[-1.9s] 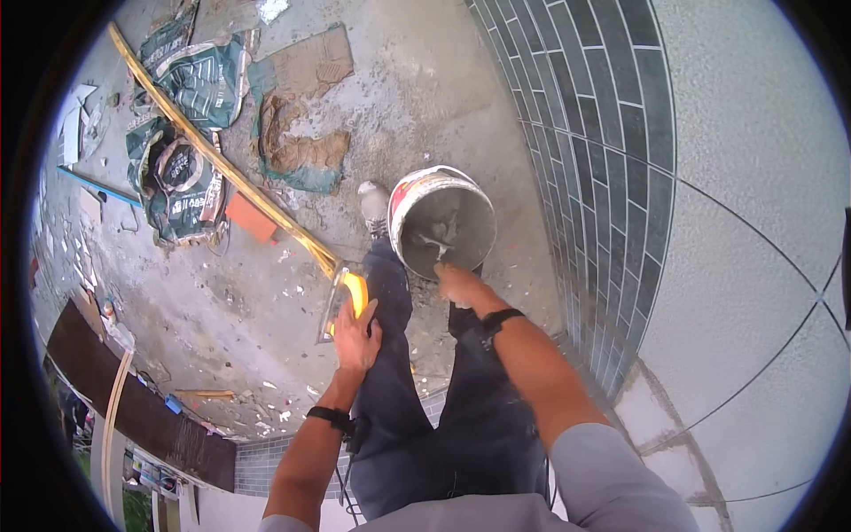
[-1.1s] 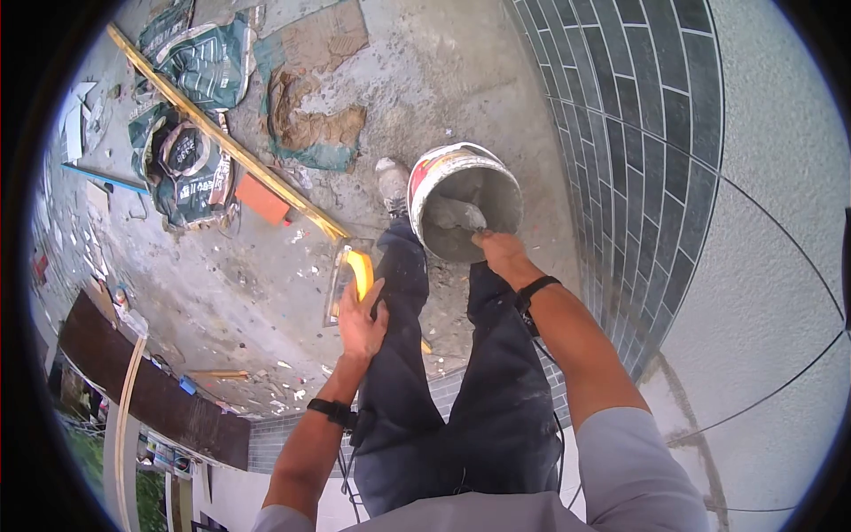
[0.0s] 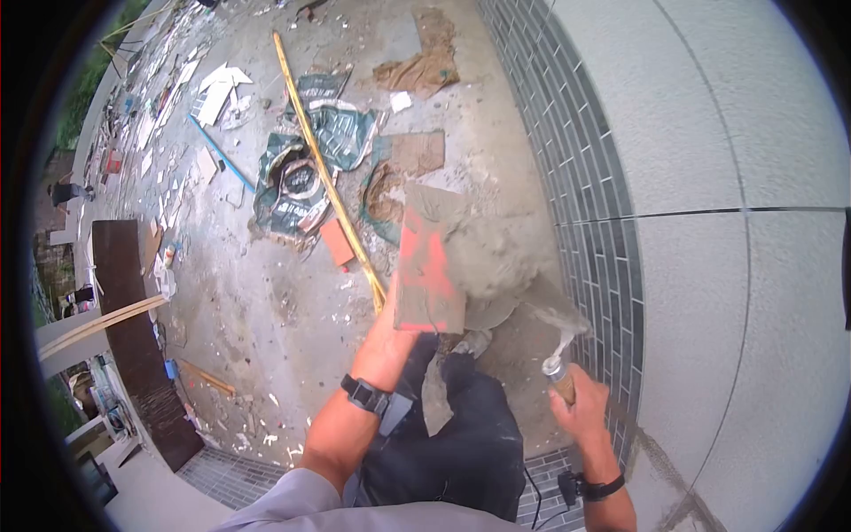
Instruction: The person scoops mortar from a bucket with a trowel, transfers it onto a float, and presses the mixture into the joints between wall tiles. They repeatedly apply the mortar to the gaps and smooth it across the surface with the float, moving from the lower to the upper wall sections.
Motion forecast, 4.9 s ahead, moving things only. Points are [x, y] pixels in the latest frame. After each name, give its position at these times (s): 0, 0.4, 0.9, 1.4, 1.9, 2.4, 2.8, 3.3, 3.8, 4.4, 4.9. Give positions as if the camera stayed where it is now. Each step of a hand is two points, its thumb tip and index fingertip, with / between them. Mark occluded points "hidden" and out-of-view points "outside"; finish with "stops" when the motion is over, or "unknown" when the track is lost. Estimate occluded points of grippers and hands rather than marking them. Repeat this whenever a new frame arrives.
steel trowel with wooden handle: [548, 319] [496, 339] [476, 323] [306, 242] [457, 286] [507, 320] [543, 341] [557, 354] [487, 314] [557, 379] [573, 390]
grout float with yellow handle: [431, 259] [432, 296] [270, 221] [284, 248] [346, 253] [449, 330] [478, 370] [507, 409] [566, 423] [600, 393] [610, 415]
left hand: [403, 229]/[442, 225] [400, 257]/[451, 231] [252, 197]/[283, 177] [300, 206]/[334, 200] [331, 273]/[363, 266] [446, 337]/[469, 338] [475, 357]/[482, 348] [526, 386]/[532, 372] [477, 348]/[475, 341] [525, 430]/[526, 413] [534, 446]/[539, 430]
right hand: [553, 392]/[565, 368] [495, 377]/[499, 362] [463, 392]/[471, 376] [348, 322]/[356, 328] [421, 359]/[420, 345] [459, 355]/[446, 344] [510, 391]/[493, 383] [518, 415]/[504, 407] [573, 432]/[563, 417] [596, 405]/[596, 397] [607, 428]/[607, 431]

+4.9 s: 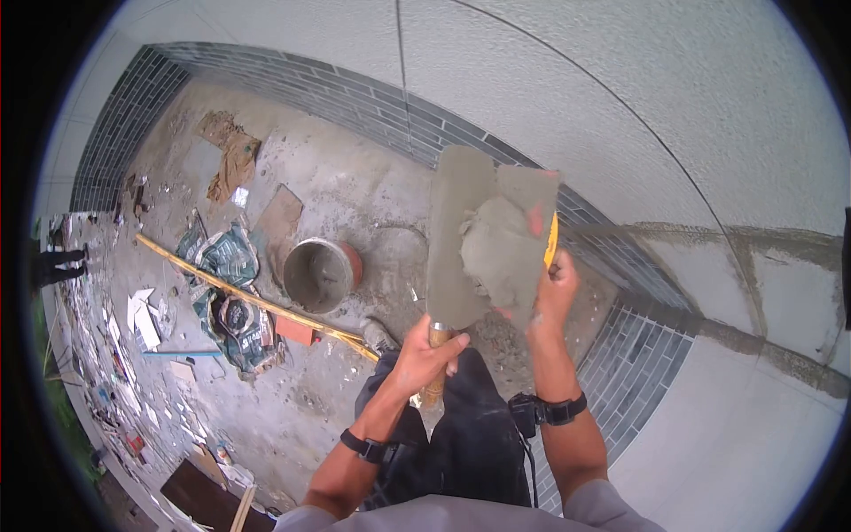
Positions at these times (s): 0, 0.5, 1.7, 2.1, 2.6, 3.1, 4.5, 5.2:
steel trowel with wooden handle: [449, 259] [436, 297] [423, 228] [392, 224] [394, 245] [395, 247] [415, 248] [425, 247]
grout float with yellow handle: [519, 245] [472, 260] [449, 206] [454, 223] [445, 225] [417, 237] [453, 240] [492, 237]
left hand: [467, 338]/[461, 319] [444, 347]/[439, 341] [440, 257]/[433, 256] [405, 262]/[399, 260] [393, 280]/[390, 278] [393, 283]/[393, 279] [409, 276]/[409, 272] [404, 273]/[410, 265]
right hand: [530, 258]/[535, 260] [481, 276]/[495, 240] [462, 210]/[465, 193] [464, 224]/[468, 205] [445, 228]/[454, 209] [421, 239]/[424, 241] [448, 261]/[452, 250] [480, 242]/[479, 230]

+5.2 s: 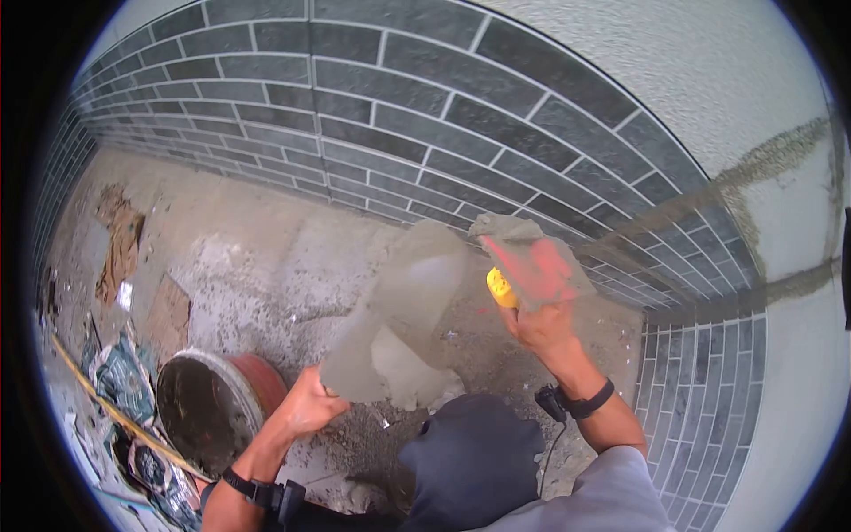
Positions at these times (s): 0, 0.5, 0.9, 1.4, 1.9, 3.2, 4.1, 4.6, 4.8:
steel trowel with wooden handle: [379, 332] [341, 322] [318, 318] [266, 316] [259, 333] [262, 345] stops
grout float with yellow handle: [532, 263] [599, 269] [597, 253] [573, 236] [548, 218] [451, 222] [376, 268] [289, 309] [282, 314]
left hand: [350, 397]/[357, 378] [355, 395]/[343, 387] [335, 395]/[326, 386] [302, 407]/[289, 402] [295, 417]/[282, 417] [298, 422]/[285, 419] [294, 421]/[282, 415] [303, 428]/[295, 420] [307, 427]/[299, 420]
right hand: [501, 287]/[503, 252] [585, 288]/[587, 259] [587, 276]/[592, 262] [562, 263]/[567, 250] [528, 243]/[540, 229] [490, 217]/[469, 216] [402, 243]/[380, 236] [322, 284]/[282, 270] [316, 283]/[270, 277]

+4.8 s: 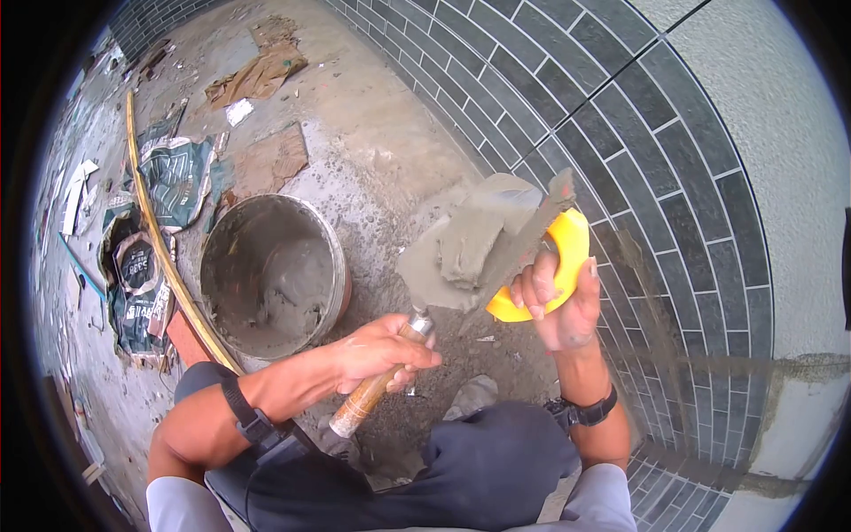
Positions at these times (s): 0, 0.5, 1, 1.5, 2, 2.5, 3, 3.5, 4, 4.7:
steel trowel with wooden handle: [455, 261] [434, 238] [452, 247] [474, 303] [472, 279] [458, 254] [431, 250] [435, 250] [456, 273] [470, 269]
grout float with yellow handle: [537, 255] [542, 301] [562, 262] [582, 243] [638, 276] [627, 255] [559, 303] [566, 285] [575, 377] [566, 325]
left hand: [440, 362]/[428, 349] [411, 331]/[399, 320] [419, 334]/[416, 321] [421, 349]/[422, 328] [426, 362]/[435, 347] [417, 345]/[414, 331] [409, 342]/[396, 333] [419, 334]/[405, 327] [433, 347]/[423, 340] [447, 341]/[437, 331]
right hand: [603, 259]/[547, 221] [570, 306]/[542, 295] [544, 328]/[562, 273] [571, 281]/[578, 264] [604, 279]/[635, 262] [605, 254]/[624, 252] [538, 308]/[552, 303] [544, 290]/[558, 284] [577, 368]/[578, 369] [580, 326]/[572, 315]

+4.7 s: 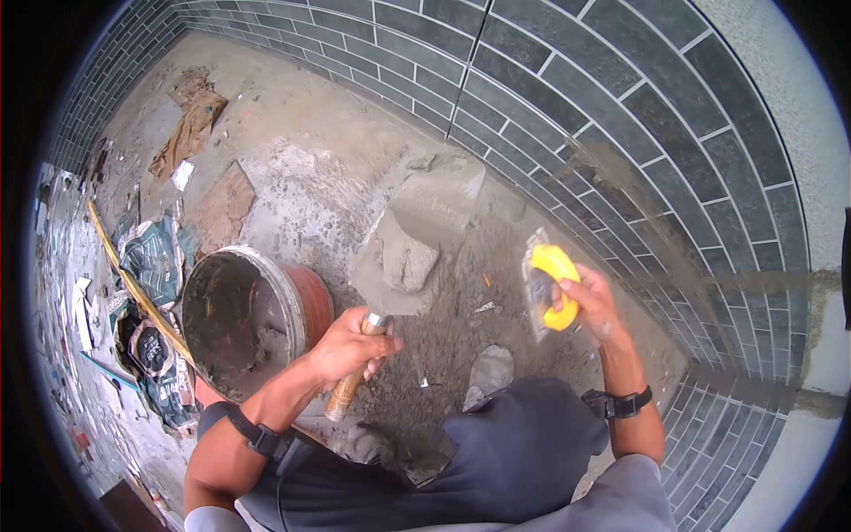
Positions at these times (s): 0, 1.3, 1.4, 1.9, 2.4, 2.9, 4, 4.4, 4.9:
steel trowel with wooden handle: [404, 259] [295, 198] [314, 185] [364, 239] [421, 295] [376, 248] [303, 230] [287, 225] [281, 222]
grout float with yellow handle: [547, 285] hidden hidden [527, 239] [507, 207] [585, 183] [522, 125] [481, 91] [504, 120]
left hand: [402, 348]/[388, 339] [288, 288]/[276, 268] [328, 313]/[324, 299] [374, 346]/[362, 339] [389, 359]/[386, 343] [362, 347]/[365, 339] [314, 341]/[313, 325] [302, 337]/[301, 319] [299, 332]/[296, 317]

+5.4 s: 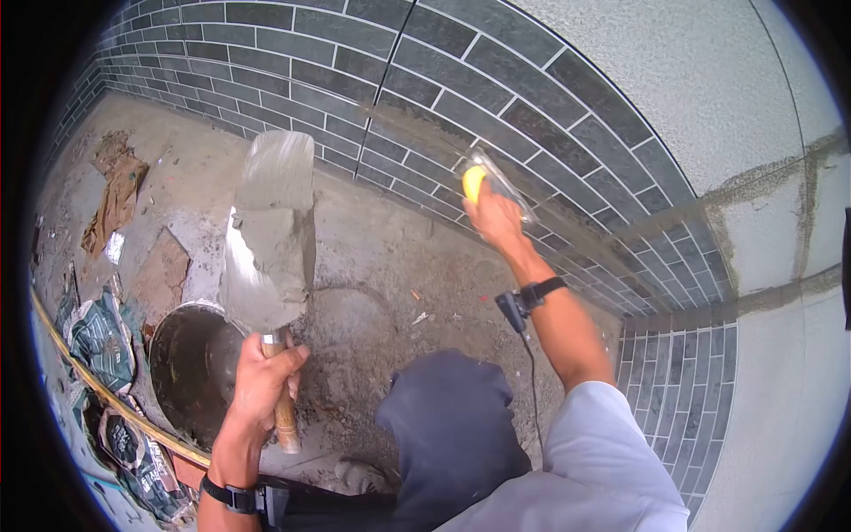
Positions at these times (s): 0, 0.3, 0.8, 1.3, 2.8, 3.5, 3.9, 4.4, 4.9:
steel trowel with wooden handle: [269, 259] [279, 271] [335, 289] [335, 266] [304, 277] [321, 280] [332, 280] [287, 277] [301, 273]
grout float with yellow handle: [492, 188] [558, 235] [415, 231] [470, 306] [447, 244] [508, 244] [393, 257] [443, 242] [471, 231]
left hand: [304, 353]/[288, 349] [311, 360]/[298, 357] [363, 367]/[348, 363] [358, 351]/[346, 348] [331, 352]/[317, 351] [342, 358]/[329, 355] [359, 369]/[346, 366] [316, 362]/[302, 360] [328, 358]/[314, 355]
right hand: [465, 203]/[486, 187] [534, 246]/[552, 237] [446, 220]/[415, 233] [467, 300]/[469, 296] [438, 228]/[437, 217] [509, 212]/[490, 215] [417, 258]/[403, 220] [434, 234]/[432, 219] [465, 213]/[457, 216]

